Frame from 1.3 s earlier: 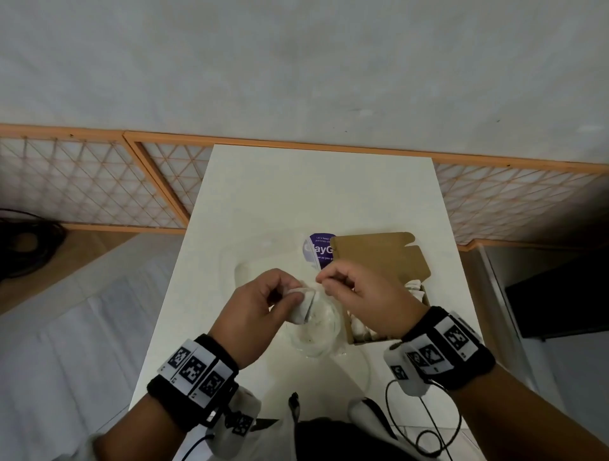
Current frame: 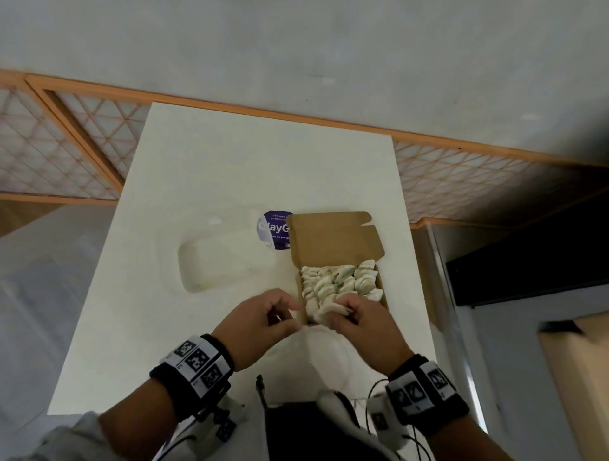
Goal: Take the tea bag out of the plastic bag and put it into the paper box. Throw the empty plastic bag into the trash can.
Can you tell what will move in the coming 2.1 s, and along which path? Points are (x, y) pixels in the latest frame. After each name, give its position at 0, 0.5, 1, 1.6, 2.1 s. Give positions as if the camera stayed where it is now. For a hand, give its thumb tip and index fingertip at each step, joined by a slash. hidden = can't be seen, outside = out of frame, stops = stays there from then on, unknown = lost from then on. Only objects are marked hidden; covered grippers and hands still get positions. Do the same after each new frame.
white tea bag: (332, 310) (344, 304) hidden hidden hidden
clear plastic bag: (266, 318) (266, 318) (266, 318) (264, 273) (278, 232)
left hand: (299, 322)/(297, 312) (252, 320)/(228, 309) (235, 317)/(232, 304) (219, 261)/(224, 245) (261, 224)/(253, 213)
right hand: (324, 318)/(333, 323) (348, 308)/(353, 309) (336, 311)/(340, 303) (289, 301)/(302, 299) (310, 223)/(336, 185)

